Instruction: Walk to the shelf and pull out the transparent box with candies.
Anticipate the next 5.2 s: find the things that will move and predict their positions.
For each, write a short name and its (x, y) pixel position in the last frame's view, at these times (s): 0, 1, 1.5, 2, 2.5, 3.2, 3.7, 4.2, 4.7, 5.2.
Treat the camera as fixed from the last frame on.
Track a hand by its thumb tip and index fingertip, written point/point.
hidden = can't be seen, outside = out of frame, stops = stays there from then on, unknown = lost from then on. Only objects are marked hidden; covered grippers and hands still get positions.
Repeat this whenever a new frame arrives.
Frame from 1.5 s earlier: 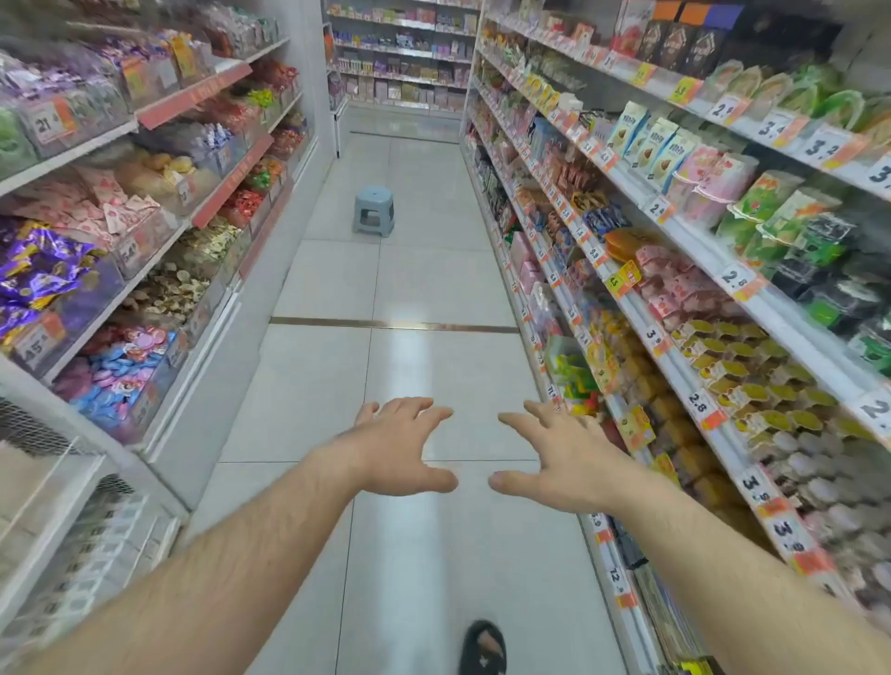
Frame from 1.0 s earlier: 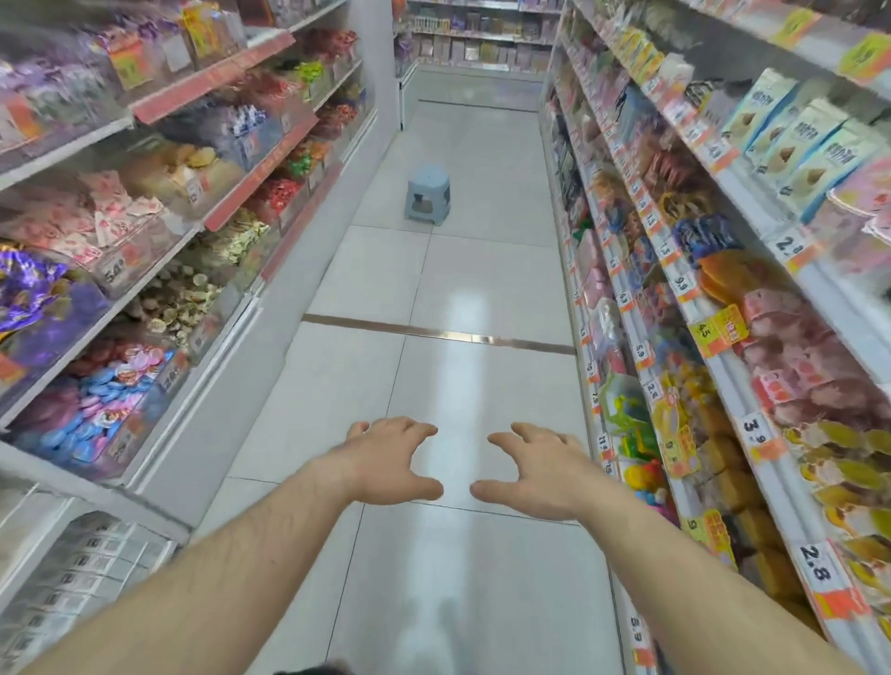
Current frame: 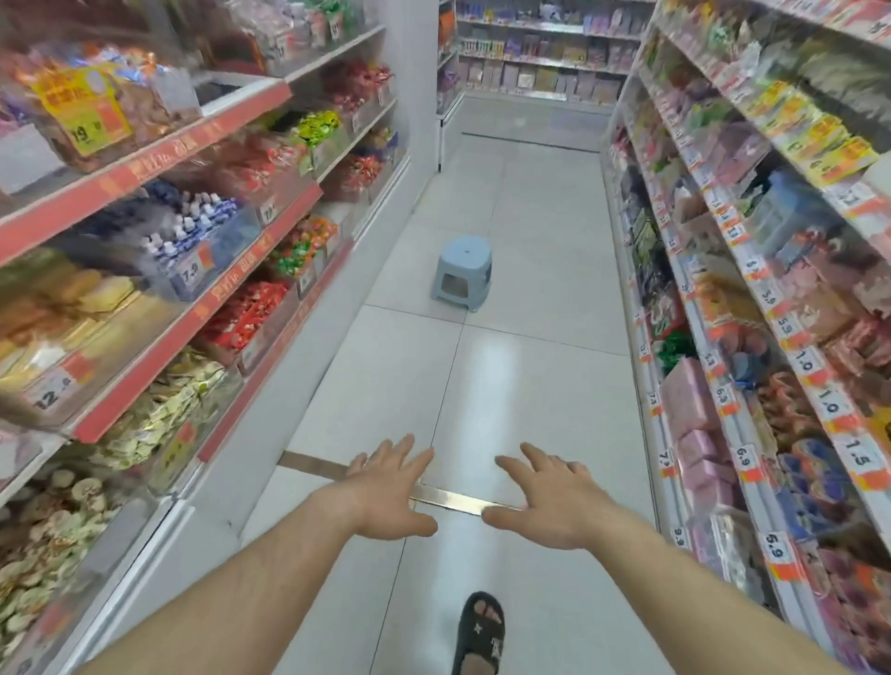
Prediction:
clear box of red and gold candies: (359, 177) (359, 177) (359, 177) (359, 177) (359, 177) (358, 172) (361, 167) (371, 169) (384, 161) (382, 164)
left hand: (434, 519)/(433, 443) (442, 199)/(436, 195) (454, 157)/(442, 158) (401, 150)/(388, 152) (384, 161)/(373, 162) (378, 184)/(373, 181) (376, 177)/(371, 173) (387, 181)/(383, 178) (368, 197)/(355, 195) (364, 200)/(367, 198)
right hand: (485, 507)/(497, 454) (459, 194)/(463, 196) (463, 150)/(459, 154) (406, 140)/(398, 141) (384, 155)/(375, 156) (380, 179)/(380, 173) (380, 174)/(385, 168) (391, 178)/(396, 172) (390, 182)/(384, 179) (385, 182)/(378, 175)

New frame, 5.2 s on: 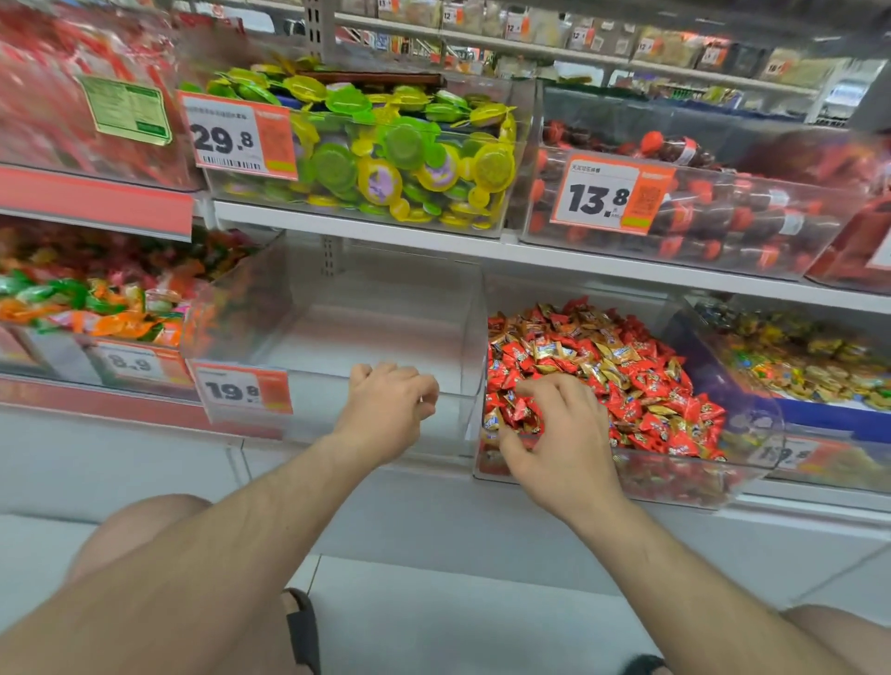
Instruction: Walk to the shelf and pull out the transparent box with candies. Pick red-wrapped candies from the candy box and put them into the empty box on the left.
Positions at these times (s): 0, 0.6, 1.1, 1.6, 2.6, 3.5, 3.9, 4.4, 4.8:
bunch of red-wrapped candies: hidden hidden hidden hidden (594, 357) (574, 380) (548, 309) (361, 363) (355, 419)
bunch of red-wrapped candies: hidden hidden hidden (664, 383) (669, 387) (670, 411) (640, 362) (429, 384) (403, 426)
left hand: (416, 402)/(420, 407) (431, 445)/(422, 438) (569, 408)/(572, 381) (567, 422)/(556, 389) (570, 357)/(583, 351) (574, 392)/(547, 389) (537, 300)/(552, 316) (357, 375)/(363, 357) (383, 384)/(382, 344)
right hand: (506, 431)/(514, 392) (544, 447)/(558, 410) (624, 396)/(635, 383) (650, 393)/(651, 384) (678, 402)/(647, 376) (630, 383)/(646, 385) (607, 326)/(600, 346) (410, 378)/(409, 379) (409, 391)/(396, 363)

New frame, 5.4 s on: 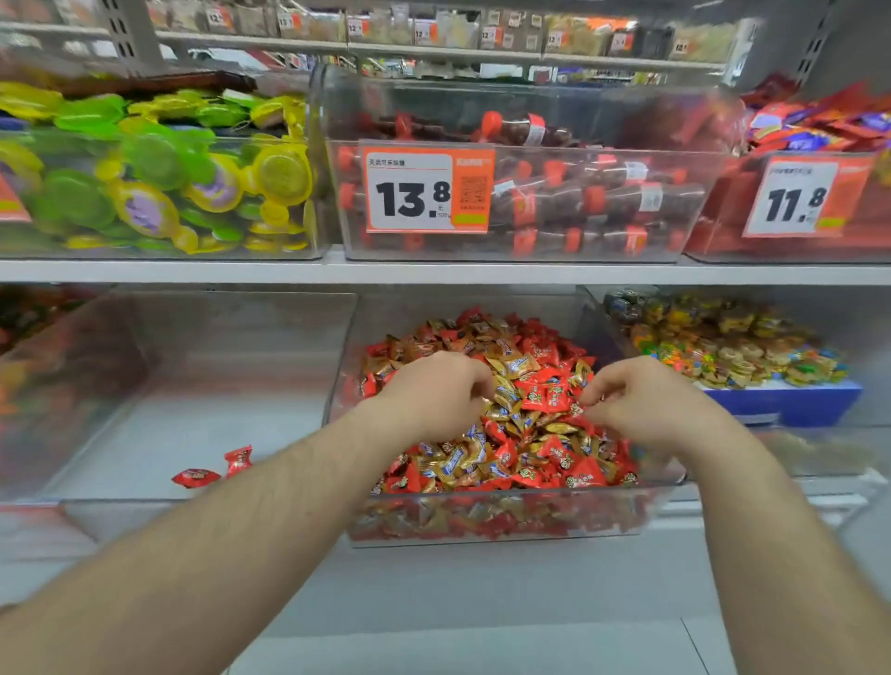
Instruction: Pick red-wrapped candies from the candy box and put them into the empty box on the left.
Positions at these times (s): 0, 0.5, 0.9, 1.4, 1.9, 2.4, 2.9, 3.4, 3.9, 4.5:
bunch of red-wrapped candies: hidden (501, 442) (487, 410) (467, 365) (537, 397) (499, 361) (435, 368) (184, 384) (156, 485) hidden
bunch of red-wrapped candies: hidden hidden (573, 417) (598, 395) (588, 382) (586, 396) (588, 390) (314, 387) (249, 463) hidden
left hand: (473, 396)/(488, 399) (512, 461)/(518, 422) (491, 446)/(503, 429) (470, 349)/(484, 347) (558, 422)/(550, 374) (519, 332)/(523, 351) (455, 326)/(475, 335) (199, 342)/(199, 347) (170, 439)/(190, 402) (321, 373)/(338, 357)
right hand: (583, 413)/(579, 413) (545, 486)/(536, 451) (566, 421)/(560, 398) (575, 361)/(582, 373) (564, 376)/(570, 377) (583, 409)/(590, 388) (565, 356)/(547, 363) (271, 359)/(266, 376) (203, 457)/(242, 416) (399, 360)/(392, 346)

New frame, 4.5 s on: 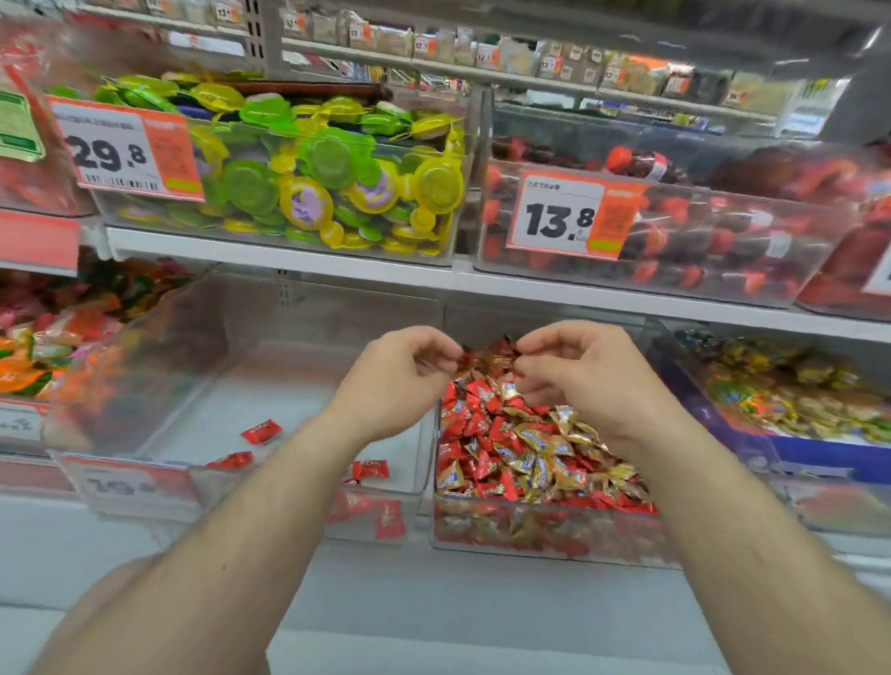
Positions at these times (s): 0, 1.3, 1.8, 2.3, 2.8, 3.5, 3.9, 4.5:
bunch of red-wrapped candies: hidden (507, 435) (557, 389) (549, 389) (563, 377) (548, 380) (540, 381) (481, 356)
bunch of red-wrapped candies: hidden (604, 448) (706, 418) (645, 410) (663, 425) (657, 400) (653, 387) (621, 400)
left hand: (438, 374)/(464, 361) (498, 444)/(494, 435) (576, 359)/(569, 374) (545, 386)/(537, 394) (572, 383)/(544, 387) (533, 344)/(548, 355) (548, 389)/(538, 372) (491, 317)/(516, 330)
right hand: (519, 370)/(517, 356) (616, 451)/(598, 437) (686, 373)/(710, 401) (647, 397)/(650, 419) (644, 388)/(655, 399) (630, 423)/(593, 386) (632, 387)/(640, 387) (606, 372)/(585, 386)

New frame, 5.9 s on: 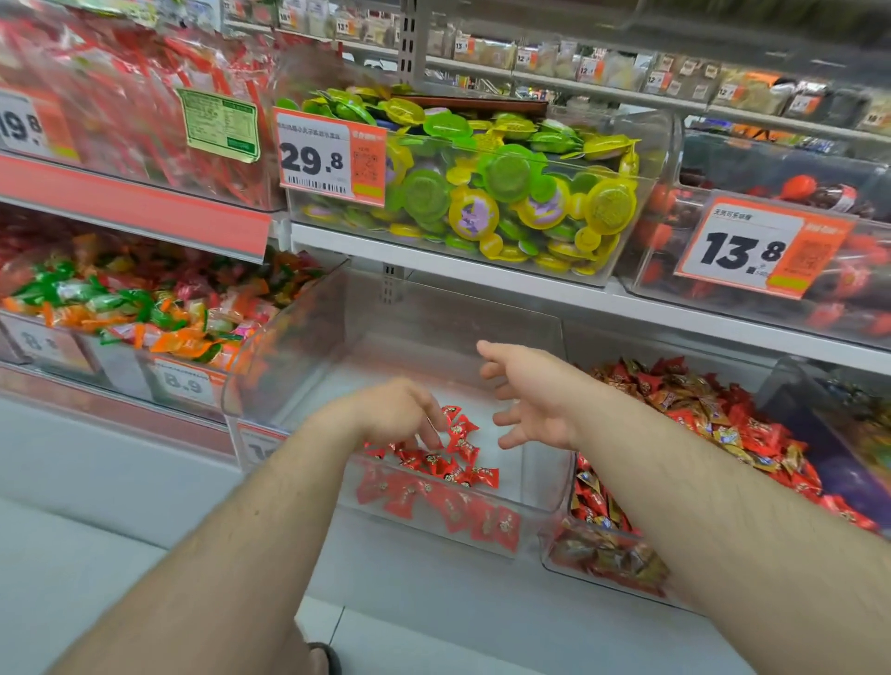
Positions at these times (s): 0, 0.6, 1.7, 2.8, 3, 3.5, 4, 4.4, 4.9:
bunch of red-wrapped candies: hidden hidden hidden hidden (662, 436) (680, 442) (703, 449) (704, 431) (726, 438)
bunch of red-wrapped candies: hidden hidden hidden (757, 488) (794, 464) (846, 484) outside (840, 506) (831, 516)
left hand: (424, 434)/(445, 434) (579, 393)/(602, 396) (637, 423)/(633, 384) (642, 470)/(657, 452) (655, 444)/(656, 439) (729, 480)/(678, 481) (719, 433)/(719, 454) (738, 444)/(725, 443) (758, 441)/(724, 454)
right hand: (476, 349)/(475, 376) (682, 380)/(660, 408) (714, 368)/(676, 407) (750, 493)/(740, 475) (785, 465)/(778, 459) (733, 523)/(813, 549) (845, 464)/(866, 483) (776, 505)/(804, 503) (806, 532)/(805, 519)

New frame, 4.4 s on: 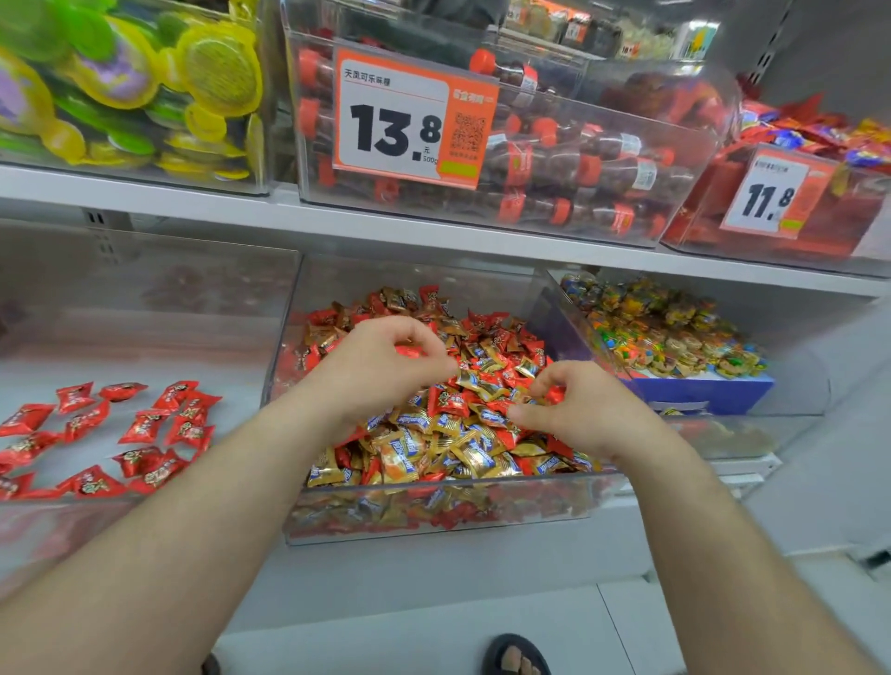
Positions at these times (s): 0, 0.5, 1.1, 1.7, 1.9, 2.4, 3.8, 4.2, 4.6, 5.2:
bunch of red-wrapped candies: (415, 353) (434, 355) (195, 323) (110, 444) (110, 444) hidden hidden hidden hidden hidden
bunch of red-wrapped candies: (551, 395) (549, 405) (356, 347) (158, 456) (158, 456) hidden hidden hidden hidden hidden
bunch of red-wrapped candies: hidden hidden hidden hidden hidden hidden hidden (456, 364) (508, 379) (555, 364)
left hand: (456, 359)/(445, 361) (469, 351)/(445, 372) (226, 290)/(244, 277) (91, 415)/(122, 360) (117, 395)/(141, 344) (354, 356)/(390, 351) (383, 368)/(394, 365) (367, 345)/(398, 327) (414, 372)/(432, 351) (409, 374)/(430, 365)
right hand: (502, 409)/(529, 400) (531, 426)/(532, 414) (332, 333)/(296, 323) (159, 425)/(142, 354) (174, 401)/(154, 342) (467, 323)/(458, 307) (507, 383)/(538, 389) (442, 369)/(441, 337) (496, 392)/(496, 387) (535, 348)/(529, 351)

